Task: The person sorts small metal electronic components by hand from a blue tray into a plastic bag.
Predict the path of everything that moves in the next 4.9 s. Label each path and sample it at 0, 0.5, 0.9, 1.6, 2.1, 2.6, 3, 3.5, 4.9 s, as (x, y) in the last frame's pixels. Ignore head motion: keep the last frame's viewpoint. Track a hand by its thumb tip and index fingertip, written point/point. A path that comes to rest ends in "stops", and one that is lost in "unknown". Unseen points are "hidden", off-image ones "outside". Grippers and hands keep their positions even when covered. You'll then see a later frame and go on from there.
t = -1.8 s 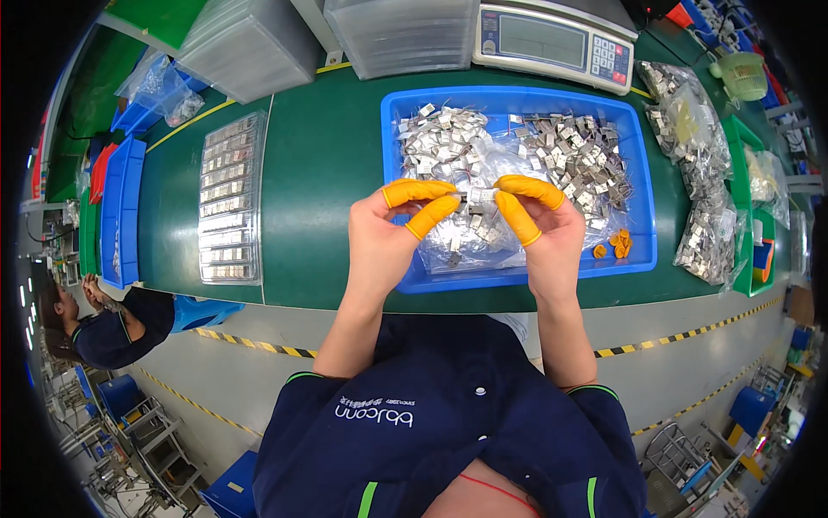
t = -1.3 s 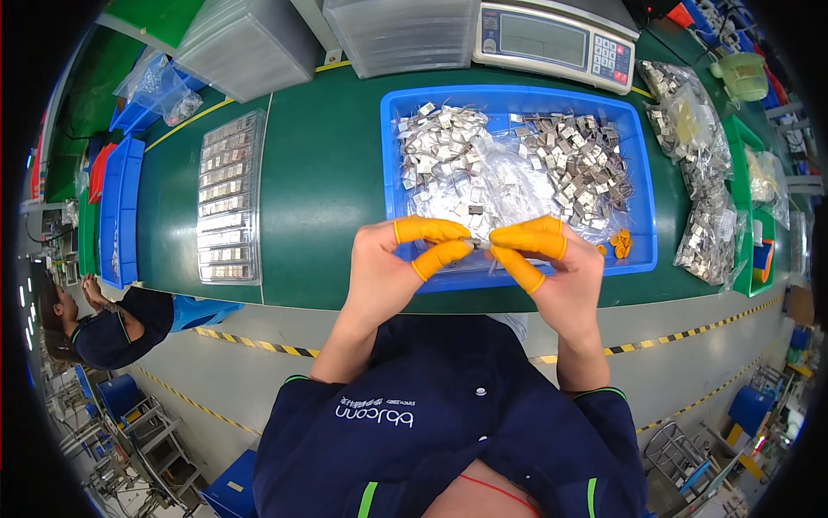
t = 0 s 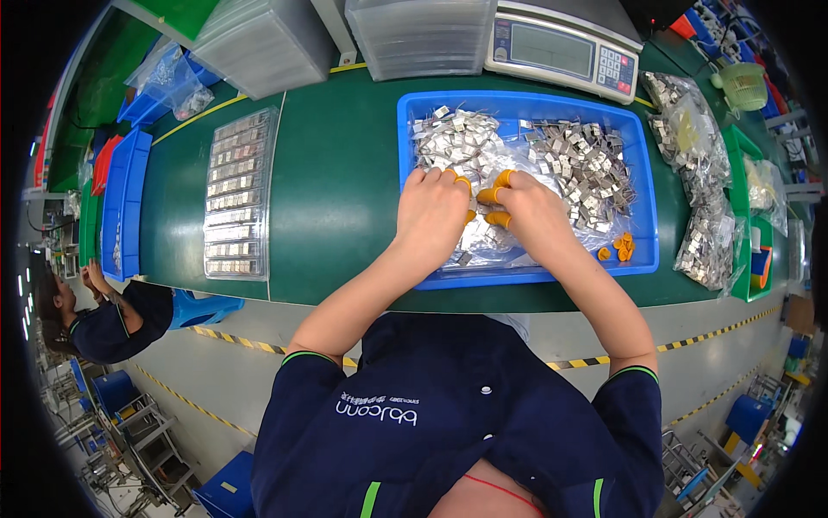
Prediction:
small metal component: hidden hidden (462, 209) (486, 217) (496, 226) hidden hidden hidden hidden
small metal component: hidden hidden (494, 205) (498, 213) (508, 224) (519, 247) (566, 189) hidden hidden
left hand: (458, 211)/(454, 198) (466, 208)/(460, 194) (453, 210)/(453, 196) (479, 227)/(485, 204) (486, 235)/(489, 217) (511, 259)/(515, 245) (517, 207)/(522, 195) (459, 244)/(460, 230) (484, 201)/(484, 176)
right hand: (496, 214)/(492, 194) (497, 202)/(496, 188) (497, 216)/(505, 201) (512, 222)/(512, 203) (517, 236)/(517, 219) (521, 253)/(518, 231) (576, 194)/(578, 179) (548, 174)/(552, 164) (520, 215)/(525, 189)

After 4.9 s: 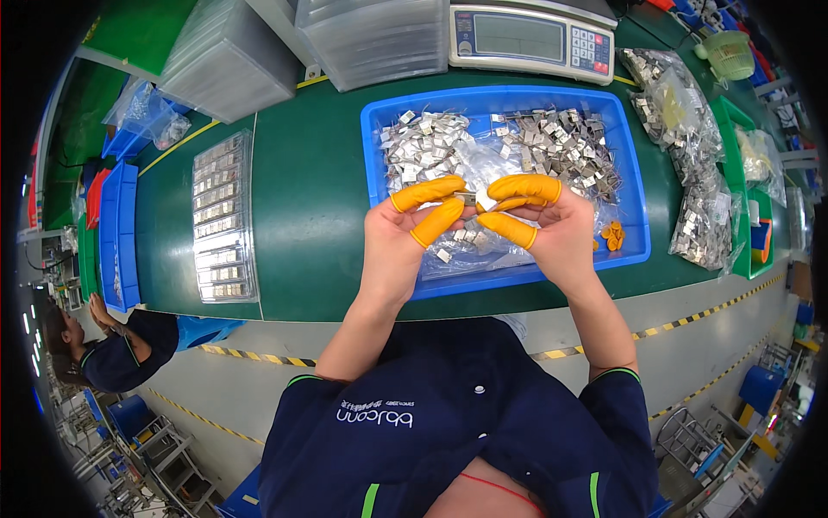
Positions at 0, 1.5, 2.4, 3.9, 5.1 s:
small metal component: hidden hidden (474, 203) (486, 230) hidden
small metal component: hidden hidden (508, 209) (505, 231) hidden
left hand: (453, 208)/(453, 181) (440, 246)/(447, 230) (465, 213)/(466, 189) (481, 243)/(487, 228) (456, 233)/(456, 210)
right hand: (492, 219)/(495, 192) (525, 153)/(529, 130) (519, 212)/(520, 188) (517, 237)/(519, 220) (484, 129)/(498, 117)

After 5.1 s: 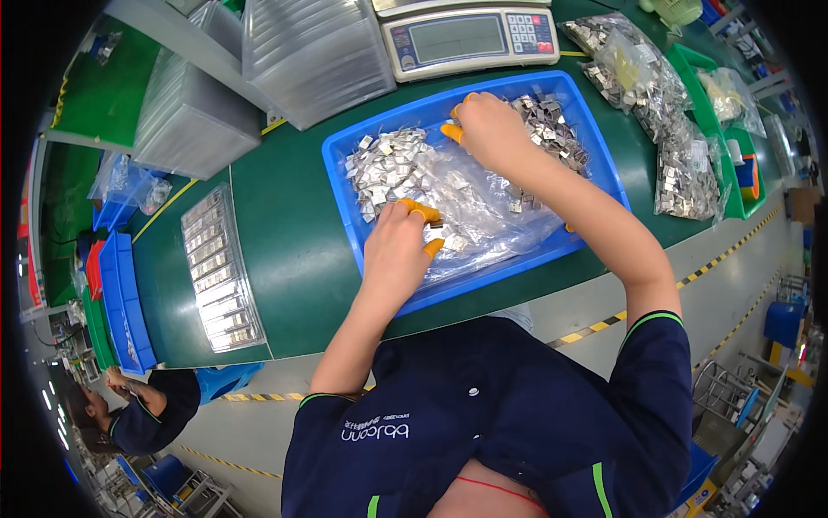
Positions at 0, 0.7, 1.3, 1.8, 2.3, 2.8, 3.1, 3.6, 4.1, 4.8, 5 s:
small metal component: hidden (413, 213) (421, 209) (461, 237) (476, 244) hidden hidden hidden hidden hidden hidden
small metal component: hidden (440, 139) (437, 220) (468, 240) hidden hidden hidden hidden hidden hidden hidden
small metal component: hidden hidden hidden hidden hidden hidden hidden (419, 209) (384, 212) (375, 206) (382, 211)
left hand: (436, 242)/(432, 220) (420, 229)/(416, 207) (413, 225)/(403, 199) (452, 246)/(449, 221) (467, 253)/(472, 232) (435, 241)/(426, 224) (440, 245)/(434, 234) (417, 221)/(410, 197) (383, 226)/(374, 199) (365, 218)/(373, 203) (370, 221)/(384, 215)
right hand: (443, 136)/(455, 121) (462, 151)/(462, 145) (454, 229)/(444, 209) (470, 253)/(469, 218) (475, 267)/(470, 228) (449, 206)/(432, 199) (447, 194)/(441, 188) (437, 209)/(432, 198) (435, 208)/(431, 197) (443, 214)/(440, 199) (446, 200)/(436, 178)

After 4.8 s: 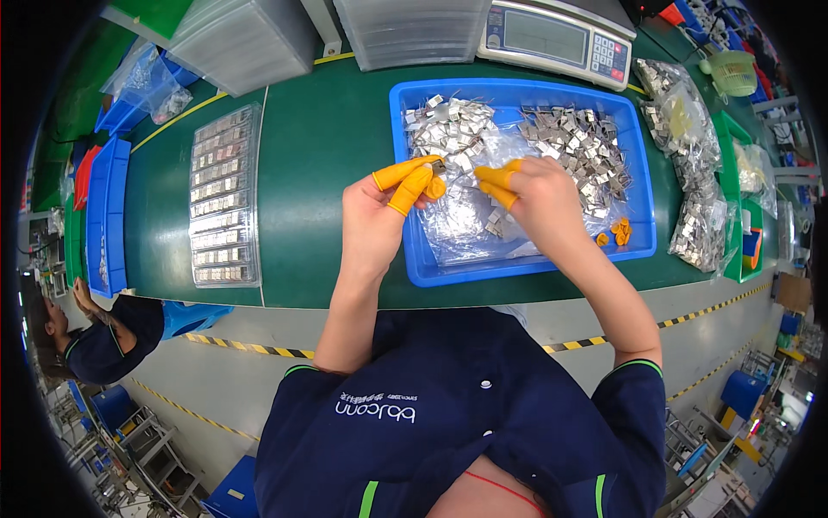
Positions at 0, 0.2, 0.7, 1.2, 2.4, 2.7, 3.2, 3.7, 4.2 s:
small metal component: (437, 166) (447, 172) (485, 202) (508, 218) hidden hidden hidden hidden hidden
small metal component: hidden (505, 172) (498, 197) (515, 223) hidden hidden hidden hidden hidden
left hand: (426, 175)/(433, 162) (434, 178)/(446, 177) (471, 210)/(479, 199) (495, 225)/(494, 213) (479, 229)/(481, 215) (480, 228)/(480, 218) (473, 225)/(469, 215) (469, 220)/(466, 213) (479, 193)/(474, 174)
right hand: (493, 195)/(493, 179) (515, 181)/(509, 157) (517, 206)/(514, 187) (532, 231)/(531, 205) (553, 163)/(552, 141) (518, 198)/(509, 188) (511, 218)/(508, 208) (502, 224)/(499, 206) (500, 193)/(507, 176)

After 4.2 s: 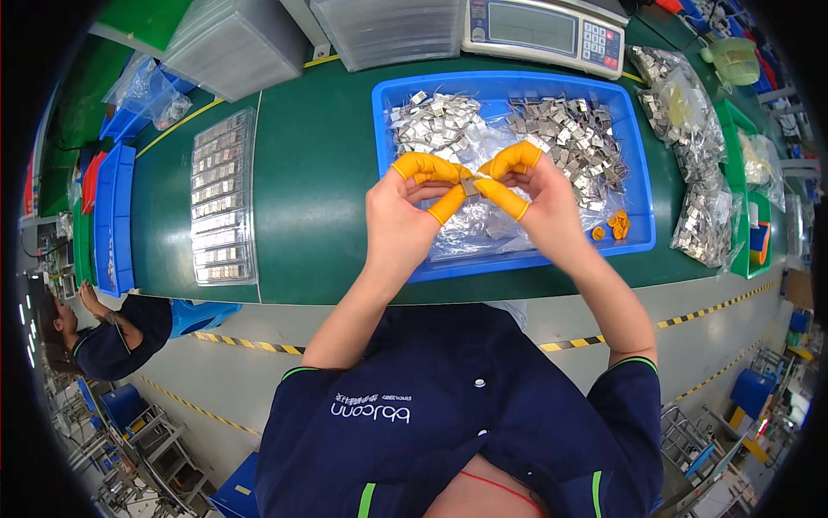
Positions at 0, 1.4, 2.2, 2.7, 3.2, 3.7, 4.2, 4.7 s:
small metal component: (468, 186) (493, 208) (501, 258) (506, 244) hidden hidden hidden hidden
small metal component: (481, 175) (506, 208) (514, 267) hidden hidden hidden hidden hidden
left hand: (461, 188)/(455, 169) (479, 222)/(483, 203) (490, 271)/(495, 254) (496, 265)/(501, 249) (484, 231)/(475, 219) (458, 221)/(448, 208) (420, 181)/(415, 164) (404, 175)/(410, 161)
right hand: (483, 187)/(491, 170) (523, 220)/(524, 204) (513, 287)/(519, 256) (509, 265)/(513, 239) (513, 207)/(508, 191) (504, 208)/(504, 194) (466, 177)/(468, 158) (474, 176)/(478, 164)

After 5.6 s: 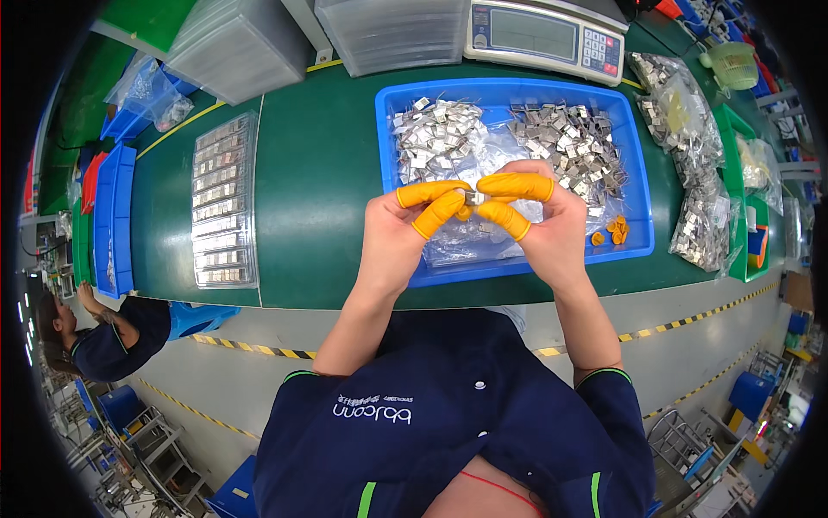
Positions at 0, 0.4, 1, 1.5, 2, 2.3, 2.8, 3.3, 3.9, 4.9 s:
small metal component: (467, 197) (488, 225) hidden hidden hidden hidden hidden hidden hidden hidden
small metal component: (477, 197) (493, 232) hidden hidden hidden hidden hidden hidden hidden hidden
small metal component: hidden hidden hidden hidden (431, 178) (427, 175) (462, 184) (484, 229) hidden hidden
small metal component: hidden hidden hidden hidden hidden hidden (475, 194) (495, 235) (509, 248) hidden
left hand: (457, 205)/(460, 187) (475, 225)/(484, 212) (482, 234)/(477, 216) (471, 236)/(465, 223) (442, 191)/(430, 161) (420, 182)/(421, 165) (452, 200)/(456, 176) (473, 239)/(477, 222) (496, 252)/(496, 241) (460, 231)/(454, 219)
right hand: (484, 211)/(493, 181) (486, 236)/(491, 203) (491, 187)/(475, 170) (496, 205)/(499, 199) (500, 213)/(497, 203) (494, 210)/(496, 199) (485, 206)/(491, 190) (493, 251)/(506, 222) (515, 250)/(514, 225) (484, 223)/(473, 196)

